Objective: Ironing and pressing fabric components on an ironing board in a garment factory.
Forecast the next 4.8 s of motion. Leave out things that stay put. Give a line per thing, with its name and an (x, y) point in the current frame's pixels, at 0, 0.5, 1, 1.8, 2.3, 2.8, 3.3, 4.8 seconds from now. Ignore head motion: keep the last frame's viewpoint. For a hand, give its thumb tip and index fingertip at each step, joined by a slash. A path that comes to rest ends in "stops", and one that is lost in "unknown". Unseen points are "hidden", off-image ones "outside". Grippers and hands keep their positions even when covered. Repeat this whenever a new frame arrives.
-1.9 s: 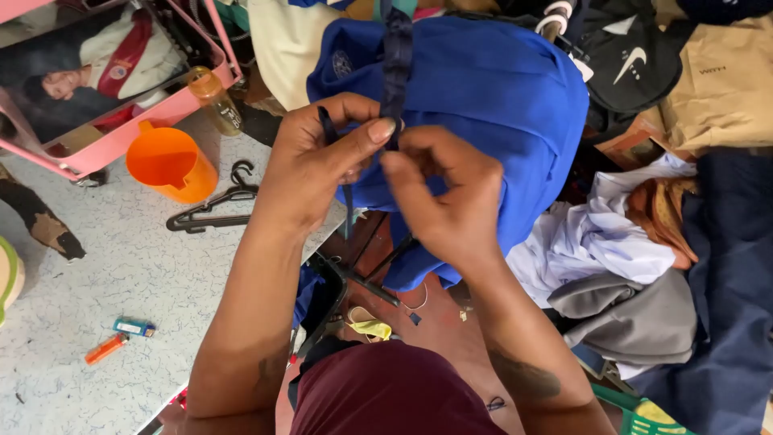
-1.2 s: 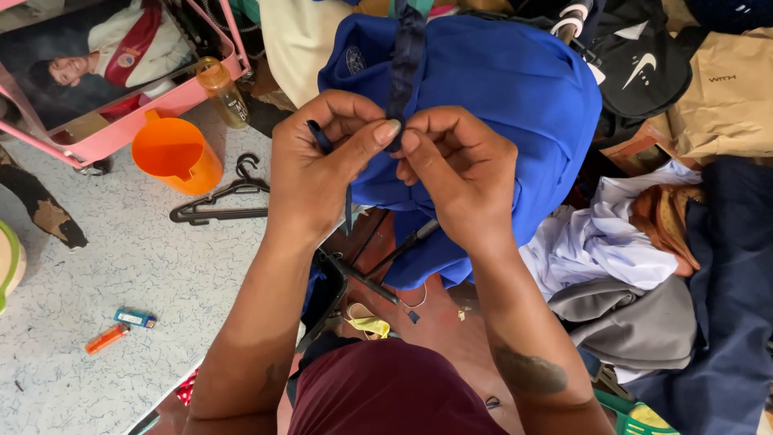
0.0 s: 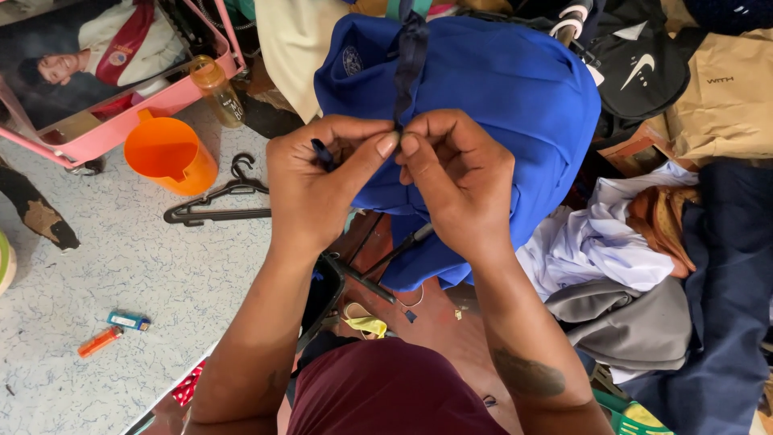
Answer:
navy fabric strip: (406, 87) (411, 89) (411, 95) (429, 105) (413, 107) (433, 108) (447, 113) (430, 121)
navy fabric strip: (324, 155) (333, 167) (340, 180) (358, 175) (343, 195) (349, 212) (378, 178) (362, 186)
left hand: (390, 138)/(387, 128) (390, 144)/(391, 140) (393, 151)/(386, 157) (419, 158)/(422, 151) (398, 168)/(400, 167) (403, 181)/(407, 181) (454, 169)/(437, 146) (425, 174)/(423, 181)
right hand: (409, 140)/(405, 143) (404, 148)/(414, 130) (411, 143)/(394, 142) (420, 171)/(410, 173) (415, 166)/(403, 141) (425, 157)/(402, 160) (437, 167)/(417, 177) (434, 202)/(415, 217)

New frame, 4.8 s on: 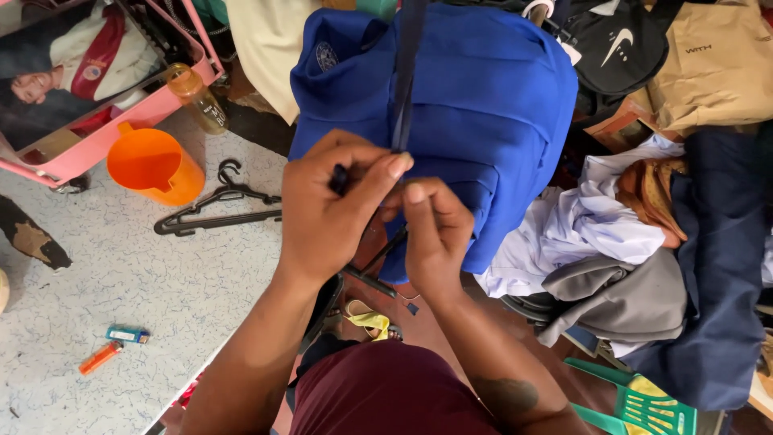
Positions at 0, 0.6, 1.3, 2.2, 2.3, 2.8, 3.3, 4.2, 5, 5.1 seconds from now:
navy fabric strip: (402, 109) (391, 121) (397, 130) (431, 157) (427, 159) (422, 202) (454, 222) (487, 262) (448, 356) (442, 377)
navy fabric strip: (339, 179) (334, 221) (347, 225) (384, 255) (386, 250) (396, 337) (409, 365) (458, 337) outside outside
left hand: (401, 161)/(401, 169) (379, 189)/(383, 194) (399, 203)/(393, 217) (439, 233)/(435, 232) (441, 231)/(442, 240) (428, 301)/(438, 307) (442, 335)/(447, 341) (504, 306)/(507, 304) outside outside
right hand: (414, 190)/(397, 206) (390, 165)/(370, 176) (422, 212)/(399, 214) (418, 258)/(406, 282) (410, 274)/(401, 294) (431, 278)/(405, 268) (448, 271)/(433, 284) (473, 348)/(466, 359) (439, 434)/(423, 420) (436, 430)/(416, 421)

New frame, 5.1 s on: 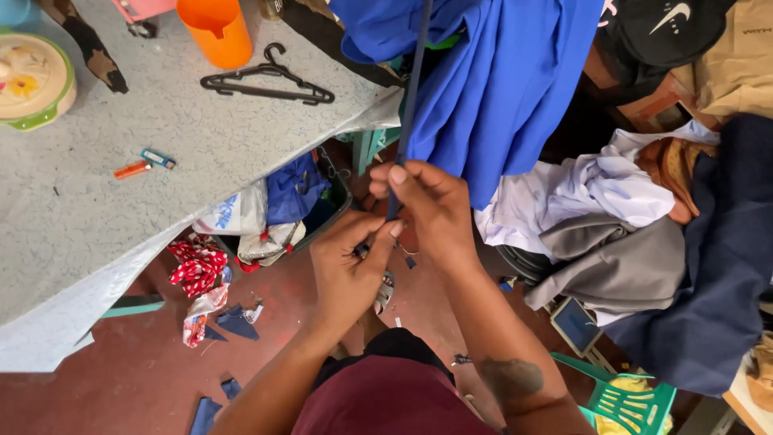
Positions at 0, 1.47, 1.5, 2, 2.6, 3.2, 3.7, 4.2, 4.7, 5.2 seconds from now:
navy fabric strip: (408, 118) (355, 115) (354, 105) hidden hidden outside outside outside outside outside
navy fabric strip: (360, 250) hidden hidden outside (205, 40) outside outside outside outside outside
left hand: (397, 221)/(398, 227) (290, 147)/(305, 121) (306, 111)/(313, 78) outside (221, 3)/outside outside outside outside outside outside
right hand: (393, 171)/(378, 171) (324, 246)/(315, 255) (320, 251)/(312, 258) outside (374, 21)/outside outside outside outside outside outside

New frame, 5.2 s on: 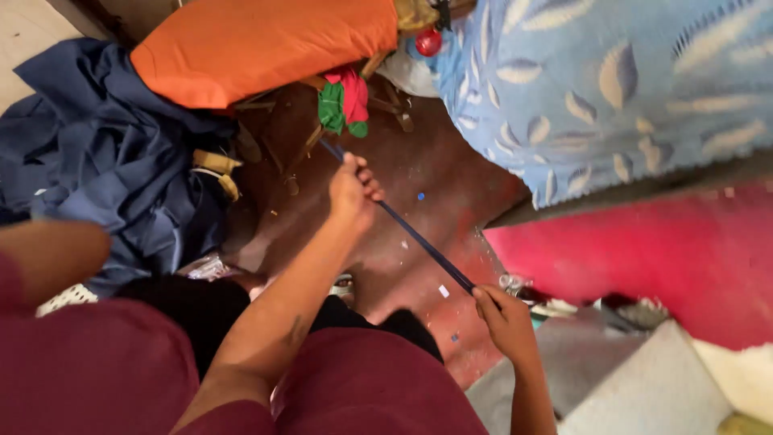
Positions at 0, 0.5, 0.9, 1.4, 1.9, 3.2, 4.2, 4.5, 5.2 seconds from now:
navy fabric strip: (405, 226) (312, 58) (259, 39) (249, 2) (280, 10) (273, 12) stops
navy fabric strip: (408, 225) (317, 49) (260, 26) (253, 4) stops
red spray bottle with black trigger: (429, 40) (429, 40) (429, 40) (438, 33) (454, 28) (311, 54) (363, 26) (315, 45) (328, 6)
left hand: (348, 154)/(362, 164) (229, 66)/(236, 67) (188, 60)/(184, 67) (277, 15)/(276, 10) (337, 18)/outside (243, 43)/(207, 34) (244, 42)/(207, 35) (243, 42)/(208, 36) (257, 53)/(219, 37)
right hand: (477, 290)/(484, 315) (417, 42)/(417, 42) outside (428, 23)/(450, 23) outside (247, 24)/(269, 32) outside/(318, 8) (248, 17)/(261, 27) outside/(273, 5)

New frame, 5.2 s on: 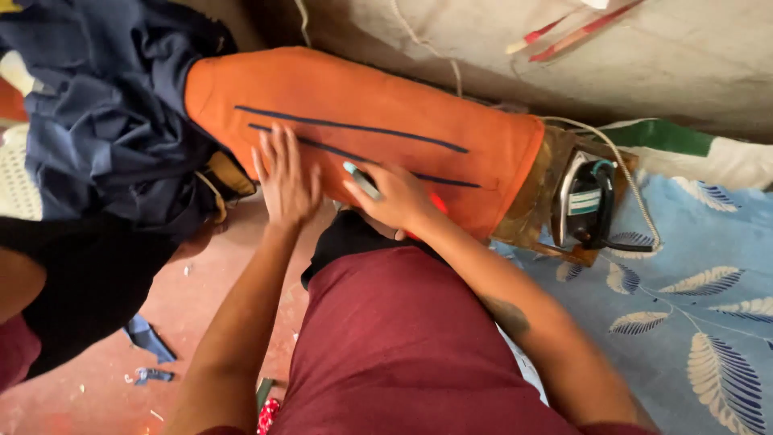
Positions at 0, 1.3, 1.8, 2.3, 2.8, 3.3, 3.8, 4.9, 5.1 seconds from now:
navy fabric strip: (362, 161) (362, 161) (362, 161) (362, 161) (362, 161) (362, 161) (362, 161) (341, 170) (332, 168)
red spray bottle with black trigger: (417, 203) (520, 258) stops
chrome clothes iron with black handle: (586, 202) (586, 202) (586, 202) (590, 202) (534, 210) (514, 203) (500, 197) (470, 193) (455, 189)
left hand: (318, 166)/(289, 129) (438, 212)/(448, 178) (458, 214)/(462, 184) (458, 214)/(461, 184) (457, 215)/(461, 184) (439, 215)/(432, 182) (432, 217)/(423, 184) (345, 166)/(342, 170) (332, 163)/(329, 168)
right hand: (343, 182)/(354, 174) (534, 243)/(556, 249) (526, 271)/(563, 256) (591, 185)/(601, 194) (518, 217)/(543, 208) (499, 207)/(525, 206) (484, 206)/(506, 200) (462, 206)/(485, 201) (447, 200)/(469, 195)

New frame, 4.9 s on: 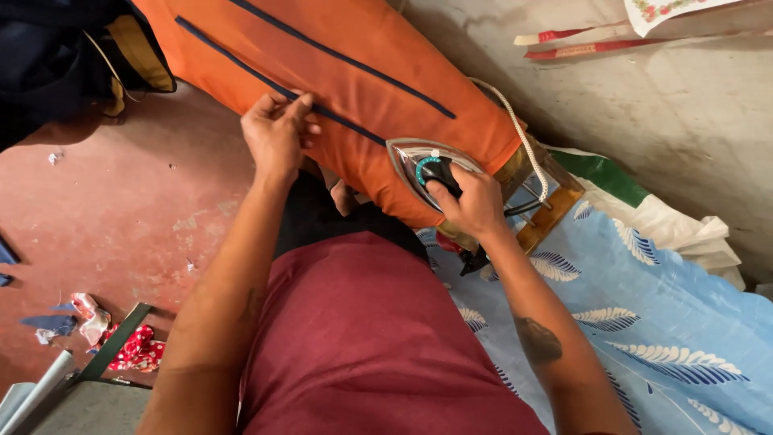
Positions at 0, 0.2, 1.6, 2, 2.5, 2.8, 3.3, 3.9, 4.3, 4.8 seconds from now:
navy fabric strip: (304, 101) (295, 97) (280, 81) (325, 108) (303, 100) (303, 99) (301, 99) (338, 113) (371, 132) (365, 129)
chrome clothes iron with black handle: (440, 178) (427, 168) (351, 119) (461, 189) (431, 169) (388, 146) (391, 141) (508, 232) (460, 197) (430, 170)
left hand: (309, 98)/(303, 102) (294, 88)/(289, 93) (249, 64)/(242, 78) (250, 67)/(243, 82) (245, 67)/(240, 84) (244, 63)/(236, 82) (243, 68)/(232, 63) (410, 193)/(410, 154) (398, 179)/(389, 135) (369, 173)/(356, 128)
right hand: (428, 189)/(451, 191) (416, 178)/(439, 180) (318, 124)/(351, 127) (451, 191)/(474, 207) (423, 176)/(445, 188) (368, 153)/(392, 153) (365, 144)/(383, 154) (508, 231)/(514, 248) (453, 196)/(467, 213) (422, 179)/(443, 186)

